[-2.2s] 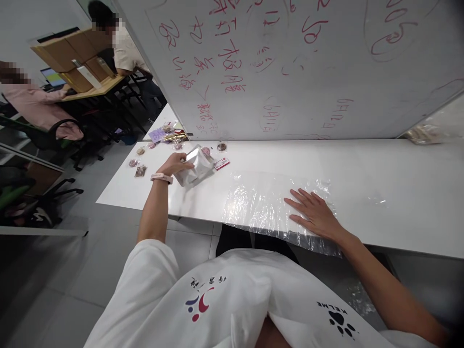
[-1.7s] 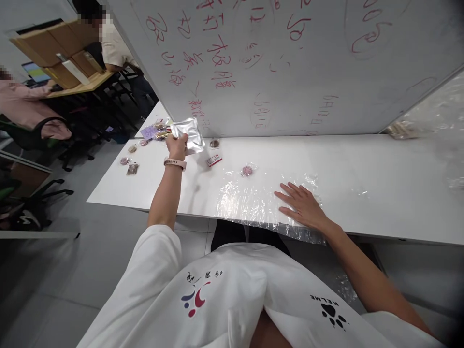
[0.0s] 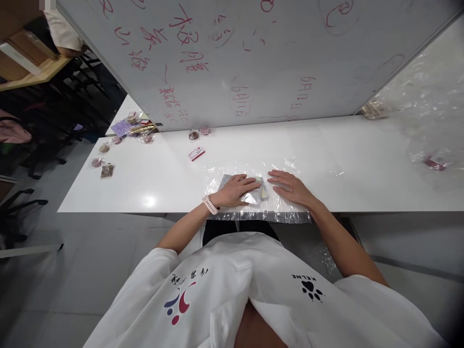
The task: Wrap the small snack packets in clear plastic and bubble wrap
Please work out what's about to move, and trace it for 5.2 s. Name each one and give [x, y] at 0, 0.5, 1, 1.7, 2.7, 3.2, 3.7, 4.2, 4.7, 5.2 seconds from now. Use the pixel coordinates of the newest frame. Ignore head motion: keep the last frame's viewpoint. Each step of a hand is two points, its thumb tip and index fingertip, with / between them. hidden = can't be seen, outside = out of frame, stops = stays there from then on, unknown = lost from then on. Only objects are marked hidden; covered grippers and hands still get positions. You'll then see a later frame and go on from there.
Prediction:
silver foil packets: [243, 189] [248, 186] [244, 186] [247, 180] [253, 175] [251, 175] [253, 175] [252, 175] [255, 173] [251, 173]
clear plastic sheet: [257, 192] [257, 192] [253, 194] [257, 180] [261, 173] [258, 174] [266, 173] [268, 172] [270, 171] [251, 170]
left hand: [253, 205]/[263, 183] [258, 221]/[264, 186] [241, 221]/[248, 196] [242, 173]/[239, 176] [240, 168]/[241, 172] [204, 184]/[197, 181] [243, 178]/[225, 168] [256, 183]/[249, 168] [263, 189]/[255, 170] [255, 188]/[252, 172]
right hand: [272, 189]/[265, 183] [272, 197]/[266, 182] [246, 201]/[239, 179] [255, 180]/[246, 172] [283, 164]/[279, 161] [247, 180]/[241, 171] [247, 180]/[241, 172] [249, 181]/[242, 172] [285, 179]/[287, 182] [253, 179]/[247, 173]

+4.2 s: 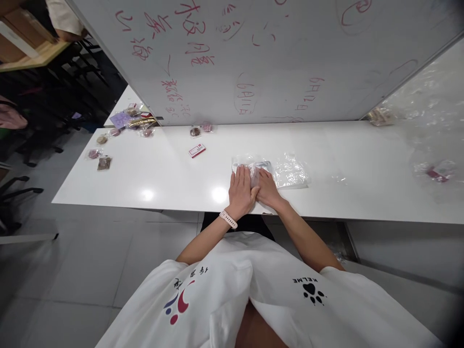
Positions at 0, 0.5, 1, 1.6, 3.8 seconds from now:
clear plastic sheet: [268, 173] [271, 172] [251, 170] [252, 171] hidden
left hand: [256, 184]/[250, 168] [263, 191]/[256, 171] [254, 189]/[252, 173] [245, 178]/[252, 172] [279, 159]/[279, 153]
right hand: [249, 182]/[242, 172] [286, 182]/[287, 185] [254, 179]/[248, 173] [252, 189]/[249, 170] unknown

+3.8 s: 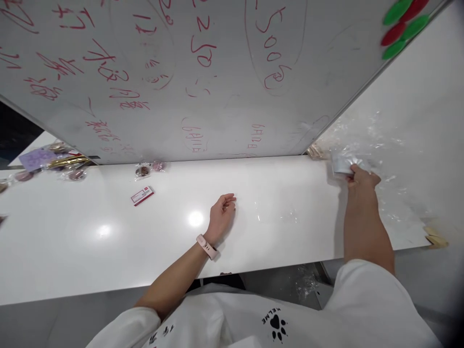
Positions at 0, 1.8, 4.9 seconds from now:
left hand: [233, 204]/[234, 196] [235, 206]/[239, 200] [149, 235]/[157, 224]

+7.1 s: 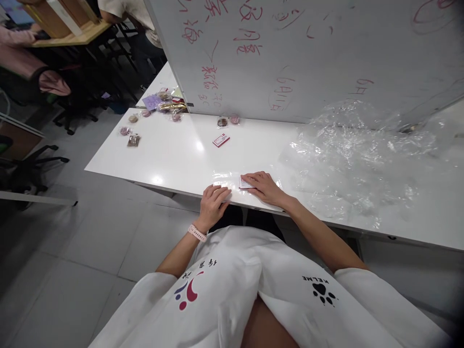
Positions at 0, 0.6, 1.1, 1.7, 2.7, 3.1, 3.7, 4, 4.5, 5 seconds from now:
pair of red and white packets: [246, 183] [245, 188] [248, 187] [248, 187] [249, 188] [247, 184] [250, 174] [249, 173] [250, 172] [246, 169]
small clear plastic sheet: [232, 184] [232, 185] [235, 184] [231, 183] [231, 183] [236, 181] [233, 174] stops
left hand: [229, 199]/[233, 193] [237, 188]/[242, 189] [240, 182]/[242, 185] [246, 192]/[246, 185] [249, 192]/[249, 187] [246, 187]/[246, 182] [247, 171]/[251, 168] [250, 175]/[250, 168] [251, 177]/[249, 167] [248, 172]/[247, 167]
right hand: [249, 188]/[241, 177] [251, 190]/[238, 182] [253, 187]/[248, 189] [250, 184]/[247, 184] [253, 184]/[252, 184] [252, 194]/[249, 182] [249, 174]/[259, 179] [251, 167]/[256, 166] [257, 180]/[254, 167] [245, 167]/[247, 164]

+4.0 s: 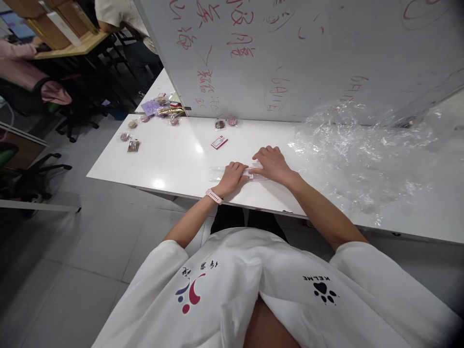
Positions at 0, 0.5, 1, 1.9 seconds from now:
small clear plastic sheet: [233, 174] [234, 174] [231, 174] [255, 178]
left hand: [249, 176]/[249, 169] [251, 178]/[248, 168] [247, 173]/[246, 168] [258, 182]/[253, 165]
right hand: [249, 168]/[254, 167] [256, 181]/[252, 168] [244, 168]/[245, 165] [256, 182]/[254, 176]

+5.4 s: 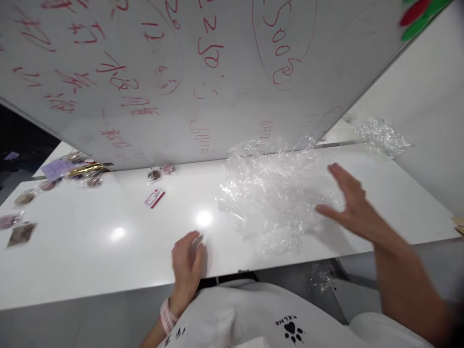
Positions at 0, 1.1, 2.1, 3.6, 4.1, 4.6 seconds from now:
large clear plastic sheet: hidden [234, 197] [217, 224] [203, 227] stops
purple packets: [57, 169] [57, 169] [57, 169] hidden outside [196, 237]
left hand: [199, 244]/[199, 233] [191, 190]/[184, 183] [204, 266]/[205, 245] unknown
right hand: [313, 201]/[324, 171] [258, 210]/[257, 199] [216, 243]/[213, 227] unknown

